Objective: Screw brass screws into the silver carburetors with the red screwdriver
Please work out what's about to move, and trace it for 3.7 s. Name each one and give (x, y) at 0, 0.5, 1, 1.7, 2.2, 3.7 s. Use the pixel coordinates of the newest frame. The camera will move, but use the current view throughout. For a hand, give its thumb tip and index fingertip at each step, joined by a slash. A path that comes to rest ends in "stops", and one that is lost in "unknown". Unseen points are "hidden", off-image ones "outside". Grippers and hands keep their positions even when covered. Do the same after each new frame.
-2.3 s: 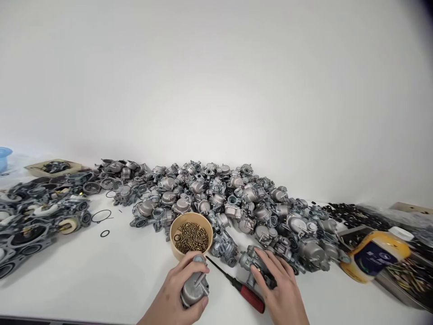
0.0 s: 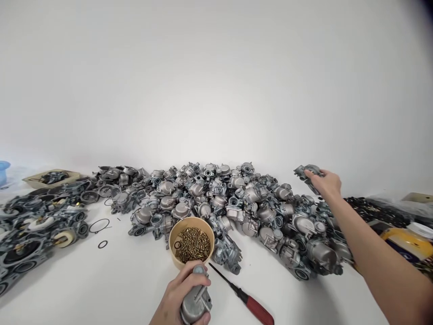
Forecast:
silver carburetor: (196, 302) (196, 300) (195, 298) (195, 301) (191, 293) (193, 295)
silver carburetor: (310, 176) (295, 187) (296, 188) (299, 191) stops
silver carburetor: (227, 254) (227, 254) (227, 254) (225, 251) (225, 244) (231, 233)
right hand: (305, 168)/(311, 165) (291, 177)/(295, 175) unknown

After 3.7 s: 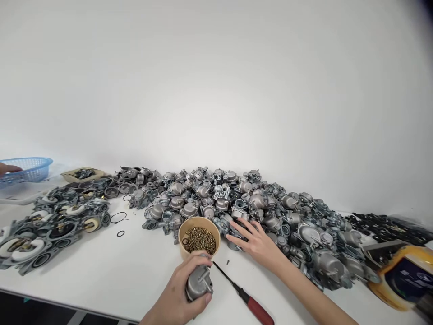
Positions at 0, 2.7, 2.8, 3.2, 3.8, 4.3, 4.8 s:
silver carburetor: (199, 282) hidden (224, 271) (224, 268) (224, 267) (225, 264) (230, 266)
red screwdriver: (248, 301) (250, 236) (250, 234) (265, 225) (266, 232) (268, 233) (266, 236)
brass screw: (228, 262) (231, 245) (231, 244) (232, 229) (239, 250) (245, 257) (245, 268)
right hand: (247, 238)/(226, 235) (251, 223)/(252, 228) (251, 221)/(252, 226) (268, 213)/(267, 217) (269, 212)/(265, 219) (271, 212)/(266, 219) (271, 215)/(265, 223)

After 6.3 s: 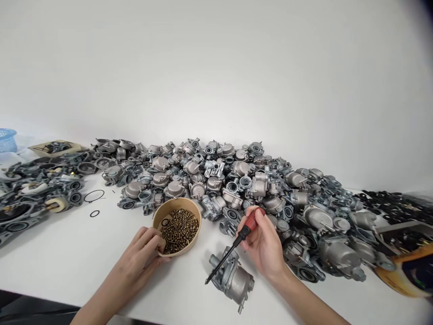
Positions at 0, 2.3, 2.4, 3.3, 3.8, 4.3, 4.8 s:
silver carburetor: (232, 279) (234, 275) (225, 265) (194, 224) stops
paper bowl of brass screws: (177, 227) (98, 229) stops
red screwdriver: (244, 231) (278, 204) (274, 203) (249, 211) (238, 211) stops
brass screw: (207, 282) (244, 225) (241, 227) (214, 241) (203, 234) stops
left hand: (163, 248)/(161, 256) (236, 299)/(251, 281) (233, 300)/(239, 270) (201, 247)/(206, 208) (202, 243)/(208, 212) stops
right hand: (255, 208)/(248, 217) (294, 186)/(284, 192) (288, 184)/(280, 191) (256, 195)/(255, 198) (247, 197)/(245, 201) (245, 197)/(243, 202) (244, 198)/(242, 203)

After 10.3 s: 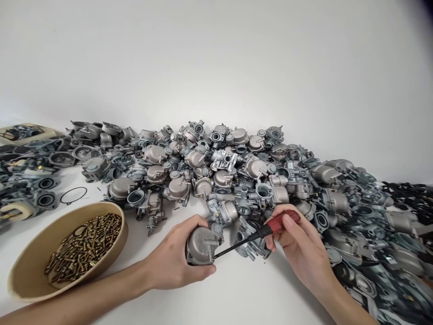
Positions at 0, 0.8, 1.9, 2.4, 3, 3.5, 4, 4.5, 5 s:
red screwdriver: (265, 230) (262, 241) (263, 245) (261, 243) (262, 244) (264, 250) (264, 249) (266, 255) (267, 259)
left hand: (210, 265)/(207, 236) (204, 265)/(210, 240) stops
right hand: (284, 212)/(274, 216) (277, 233)/(270, 226) (276, 223)/(274, 243) (276, 228)/(264, 224) (272, 235)/(265, 228) (274, 232)/(267, 236) (271, 240)/(265, 234) (273, 241)/(267, 241) (274, 245)/(269, 240)

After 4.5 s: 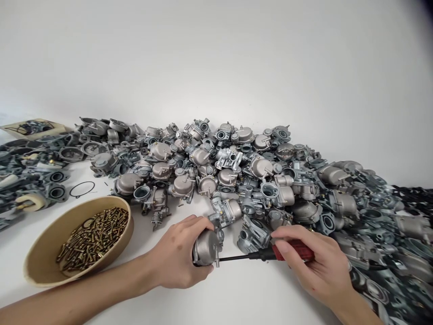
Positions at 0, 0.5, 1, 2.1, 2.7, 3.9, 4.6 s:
red screwdriver: (271, 254) (273, 258) (277, 272) (273, 257) (269, 249) stops
right hand: (278, 240)/(272, 240) (280, 244)/(275, 239) (295, 264)/(279, 260) (293, 241)/(281, 234) (294, 239)/(282, 227) (281, 236)/(271, 227) (290, 238)/(272, 228)

